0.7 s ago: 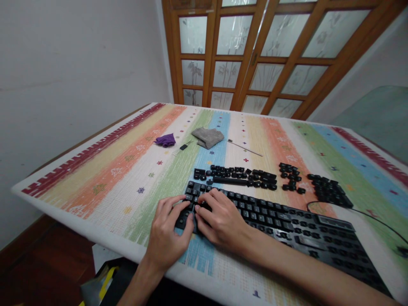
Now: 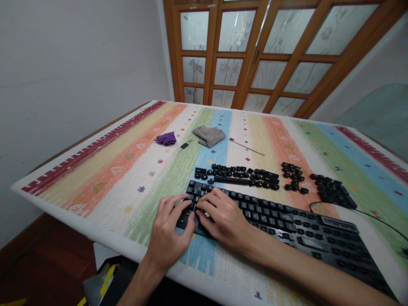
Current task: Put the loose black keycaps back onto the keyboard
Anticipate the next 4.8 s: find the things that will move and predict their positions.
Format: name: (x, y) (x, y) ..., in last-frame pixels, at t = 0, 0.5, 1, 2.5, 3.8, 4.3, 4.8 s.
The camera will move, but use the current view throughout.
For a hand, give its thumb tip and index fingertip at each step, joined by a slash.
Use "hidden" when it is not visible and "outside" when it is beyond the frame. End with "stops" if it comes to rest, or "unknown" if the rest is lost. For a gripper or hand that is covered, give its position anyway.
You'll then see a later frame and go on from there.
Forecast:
black keycap: hidden hidden hidden hidden (213, 167) (211, 167) (204, 213)
left hand: (190, 212)/(194, 204) (189, 212)/(194, 205) (190, 212)/(195, 205) (191, 213)/(195, 205) (195, 216)/(204, 206) (194, 217)/(197, 196) (196, 218)/(200, 199)
right hand: (198, 210)/(196, 212) (199, 210)/(196, 213) (200, 209)/(199, 214) (197, 213)/(193, 209) (215, 165)/(212, 166) (214, 170)/(211, 168) (207, 216)/(204, 215)

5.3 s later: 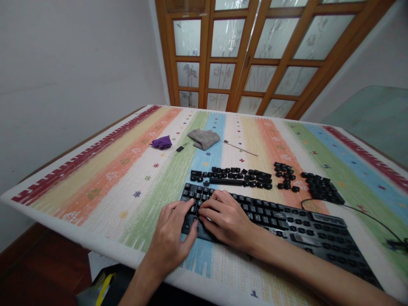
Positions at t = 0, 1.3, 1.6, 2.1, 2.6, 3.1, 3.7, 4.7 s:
black keycap: hidden hidden (214, 167) (211, 166) (209, 215) (207, 218) (206, 217) hidden
left hand: (192, 220)/(195, 202) (196, 224)/(203, 214) (196, 223)/(203, 214) (196, 223)/(203, 213) (196, 223)/(203, 208) (196, 224)/(204, 211) stops
right hand: (202, 216)/(199, 218) (221, 169)/(218, 171) (216, 168)/(213, 169) (215, 169)/(212, 167) (212, 216)/(209, 216) (210, 219)/(207, 221) (210, 218)/(207, 220) (210, 220)/(210, 222)

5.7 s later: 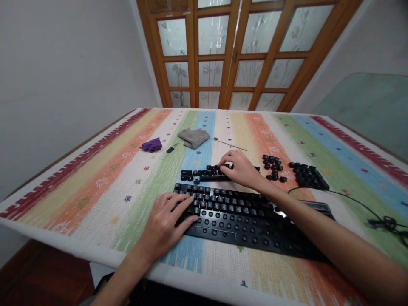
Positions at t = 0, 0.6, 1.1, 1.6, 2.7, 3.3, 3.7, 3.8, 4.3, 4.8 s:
black keycap: hidden hidden (207, 167) (207, 165) (216, 200) (206, 209) (204, 213) (204, 213) (204, 212) hidden
left hand: (194, 215)/(195, 199) (189, 212)/(192, 186) (194, 212)/(196, 192) (194, 212)/(195, 193) (215, 211)/(217, 202) (203, 215)/(206, 201) (200, 216)/(204, 206) (200, 215)/(204, 209) stops
right hand: (222, 167)/(219, 169) (220, 164)/(215, 166) (211, 166)/(208, 167) (210, 164)/(208, 165) (220, 208)/(216, 194) (211, 213)/(209, 212) (208, 215)/(205, 215) stops

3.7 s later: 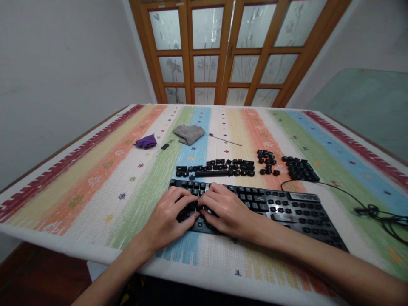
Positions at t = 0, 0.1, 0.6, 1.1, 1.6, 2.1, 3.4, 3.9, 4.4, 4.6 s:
black keycap: hidden hidden hidden hidden hidden hidden (207, 162) (206, 177) (205, 207) (205, 208)
left hand: (195, 210)/(198, 201) (195, 209)/(198, 204) (196, 208)/(200, 205) (195, 209)/(199, 206) (197, 211)/(199, 209) (198, 212)/(202, 208) (197, 212)/(203, 208) (196, 210)/(201, 204) (201, 211)/(205, 204) (202, 211)/(206, 206)
right hand: (203, 209)/(200, 210) (202, 209)/(200, 210) (201, 210)/(200, 211) (201, 210)/(200, 212) (200, 215)/(200, 214) (214, 165)/(211, 166) (211, 162)/(205, 164) (208, 180)/(207, 178) (209, 213)/(206, 215) (209, 211)/(205, 213)

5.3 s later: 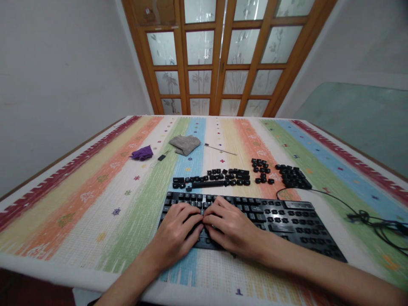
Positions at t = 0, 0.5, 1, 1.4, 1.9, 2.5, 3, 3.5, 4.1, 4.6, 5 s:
black keycap: hidden hidden hidden hidden hidden (204, 170) (204, 186) (210, 220) (211, 224) (210, 225) hidden
left hand: (199, 224)/(204, 220) (199, 224)/(204, 220) (199, 226)/(205, 222) (199, 229)/(209, 221) (199, 230)/(209, 222) (201, 231)/(210, 222) (203, 223)/(206, 208) (211, 225)/(210, 222) (207, 227)/(208, 221) (205, 226)/(208, 219) (204, 225)/(207, 219)
right hand: (207, 225)/(203, 228) (206, 227)/(205, 230) (205, 229)/(206, 230) (212, 176)/(212, 179) (207, 170)/(206, 172) (204, 167)/(205, 170) (206, 188)/(204, 189) (213, 222)/(212, 221) (214, 228)/(213, 230) (214, 226)/(211, 228) (213, 227)/(213, 231)

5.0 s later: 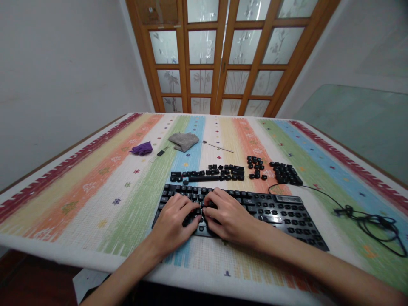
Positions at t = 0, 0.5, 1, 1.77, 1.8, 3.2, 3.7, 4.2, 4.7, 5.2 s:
black keycap: hidden hidden hidden (208, 164) (208, 164) (210, 213) (211, 214) hidden hidden hidden
left hand: (198, 213)/(201, 209) (200, 213)/(202, 216) (201, 219)/(206, 215) (206, 239)/(210, 237) (205, 239)/(210, 237) (206, 224)/(208, 215) (207, 225)/(211, 215) stops
right hand: (206, 216)/(206, 220) (207, 221)/(206, 221) (215, 167)/(213, 170) (210, 166)/(206, 166) (210, 167)/(206, 167) (215, 217)/(210, 215) (214, 216)/(209, 216) (215, 221)/(211, 222) (218, 205)/(215, 208) (218, 166)/(215, 168)

